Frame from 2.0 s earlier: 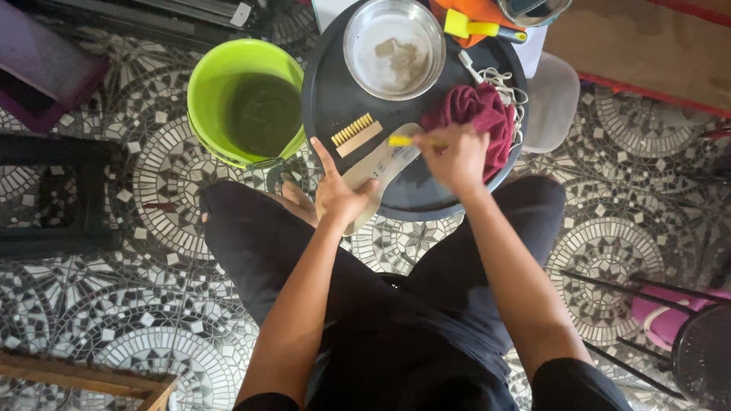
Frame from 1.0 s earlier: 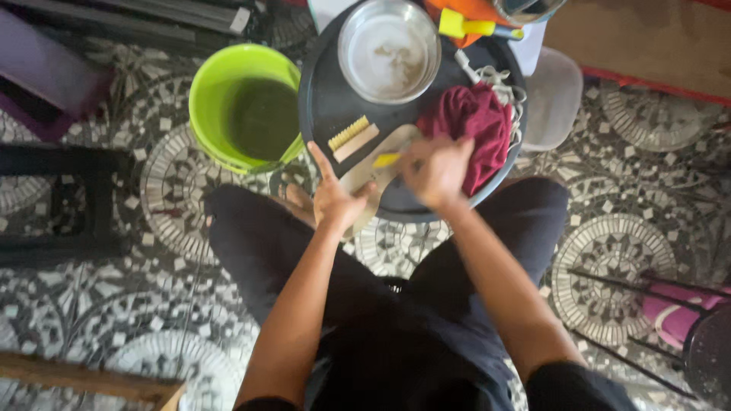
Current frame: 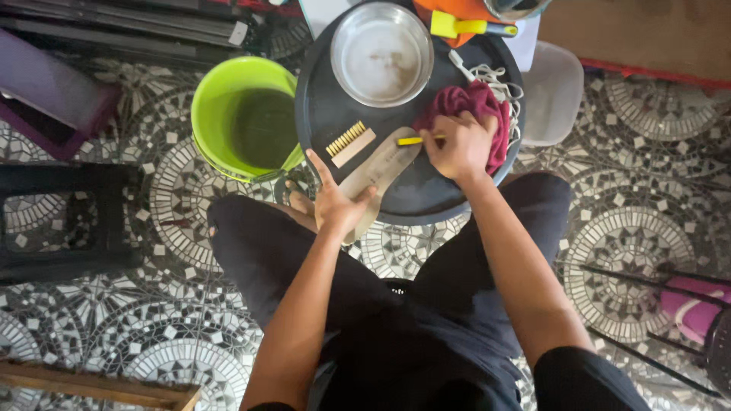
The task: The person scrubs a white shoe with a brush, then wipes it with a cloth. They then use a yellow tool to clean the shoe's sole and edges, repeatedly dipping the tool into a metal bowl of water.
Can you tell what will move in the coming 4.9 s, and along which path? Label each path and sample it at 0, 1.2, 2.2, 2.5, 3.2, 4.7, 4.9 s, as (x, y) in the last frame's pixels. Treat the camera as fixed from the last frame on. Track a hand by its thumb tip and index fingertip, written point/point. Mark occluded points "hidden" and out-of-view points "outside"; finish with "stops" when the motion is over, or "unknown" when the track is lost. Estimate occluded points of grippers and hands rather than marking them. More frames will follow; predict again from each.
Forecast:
small yellow brush: (416, 140) (416, 135) (397, 165) (389, 164) (471, 123) (395, 78) (405, 56)
right hand: (416, 137)/(423, 142) (419, 135)/(431, 141) (410, 161)/(420, 168) (400, 164)/(410, 173) (461, 133)/(478, 122) (416, 97)/(406, 84) (422, 85)/(414, 72)

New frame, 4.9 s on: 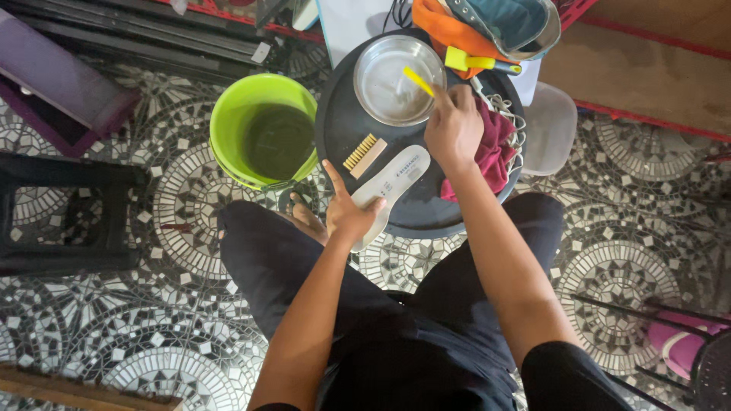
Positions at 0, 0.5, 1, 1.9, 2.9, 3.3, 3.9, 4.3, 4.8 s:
small yellow brush: (424, 85) (441, 150) (422, 154) (423, 166) (425, 174) (429, 153) (418, 163) (419, 151) (405, 167)
right hand: (438, 111)/(431, 99) (447, 161)/(441, 147) (428, 178)/(424, 170) (432, 187)/(428, 172) (433, 192)/(430, 177) (437, 180)/(433, 166) (424, 190)/(420, 170) (426, 184)/(419, 163) (421, 191)/(412, 175)

